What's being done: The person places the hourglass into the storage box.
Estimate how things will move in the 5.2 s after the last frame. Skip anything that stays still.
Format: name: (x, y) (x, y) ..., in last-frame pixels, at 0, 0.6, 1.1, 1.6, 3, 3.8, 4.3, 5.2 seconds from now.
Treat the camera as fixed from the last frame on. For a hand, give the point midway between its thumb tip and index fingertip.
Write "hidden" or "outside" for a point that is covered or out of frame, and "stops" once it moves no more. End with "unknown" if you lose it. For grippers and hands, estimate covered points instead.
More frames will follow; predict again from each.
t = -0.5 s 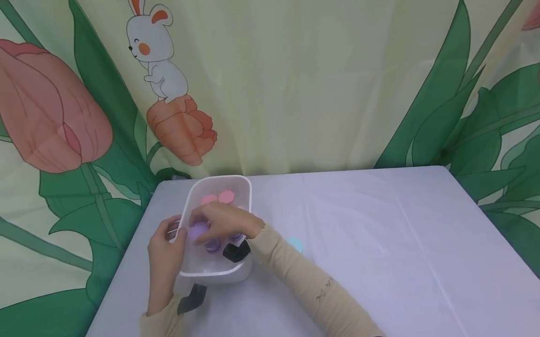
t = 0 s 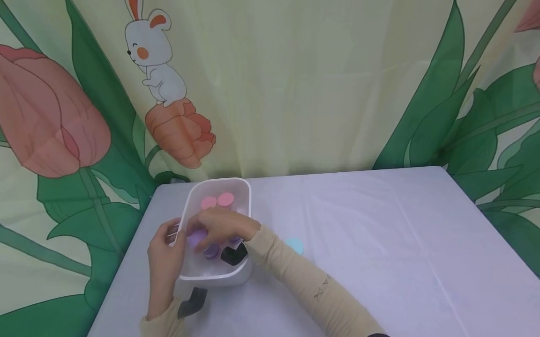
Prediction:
right hand: (194, 245) (197, 248) (200, 247) (197, 242) (224, 228) (244, 223) (257, 224) (282, 232)

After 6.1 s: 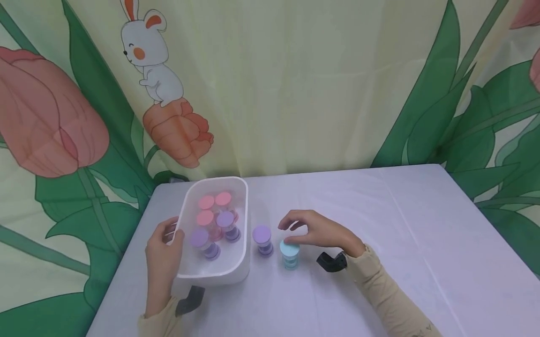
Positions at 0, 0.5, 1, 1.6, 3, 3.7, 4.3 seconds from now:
teal hourglass: (289, 254) (289, 254) (290, 252) (288, 248) (275, 231) (275, 231) (258, 233)
right hand: (285, 238) (286, 249) (287, 256) (286, 248) (270, 232) (269, 231) (253, 234)

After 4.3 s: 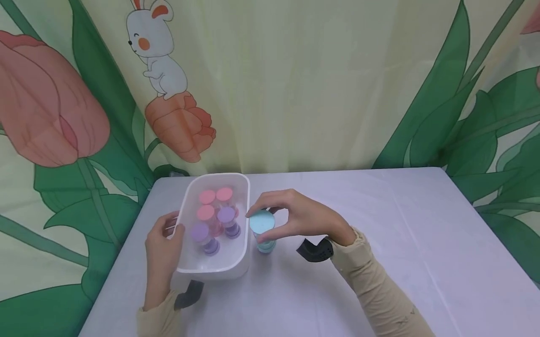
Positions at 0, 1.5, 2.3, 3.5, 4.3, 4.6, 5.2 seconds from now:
teal hourglass: (263, 231) (230, 231) (220, 233) (214, 237) (221, 237) stops
right hand: (258, 231) (221, 234) (210, 235) (205, 241) (214, 241) (216, 239) (213, 236)

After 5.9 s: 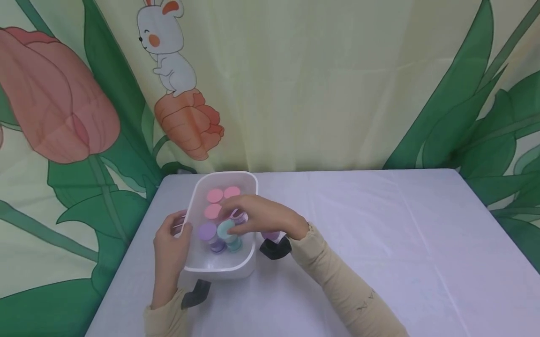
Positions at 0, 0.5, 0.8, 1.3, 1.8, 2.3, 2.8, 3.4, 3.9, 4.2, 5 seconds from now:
purple hourglass: (272, 237) (272, 237) (272, 237) (272, 237) (272, 237) (273, 238) (273, 239) (274, 229) (275, 217) (275, 211) (261, 206)
right hand: (226, 230) (243, 222) (254, 218) (266, 221) (270, 228) (272, 236) (271, 236) (271, 226) (272, 214) (271, 206) (256, 200)

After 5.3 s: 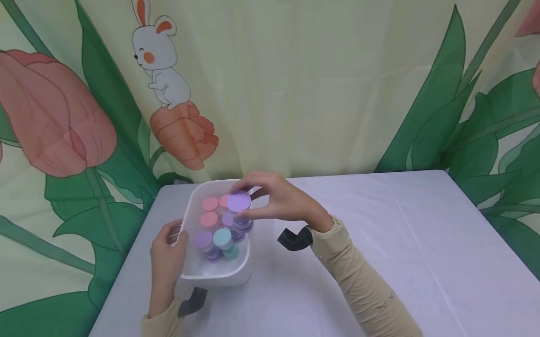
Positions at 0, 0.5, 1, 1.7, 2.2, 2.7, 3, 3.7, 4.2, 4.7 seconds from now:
purple hourglass: (241, 212) (225, 218) (213, 231) (206, 244) (205, 249) (205, 251) (207, 253) (211, 259) (213, 259) (215, 258)
right hand: (237, 208) (219, 214) (207, 228) (199, 241) (197, 246) (197, 250) (199, 252) (204, 259) (208, 261) (210, 260)

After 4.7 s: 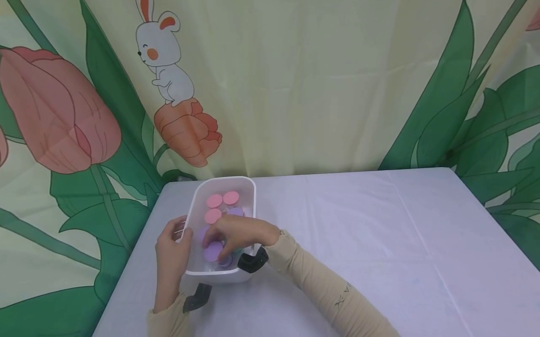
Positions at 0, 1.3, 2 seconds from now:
right hand: (213, 257) (225, 236) unknown

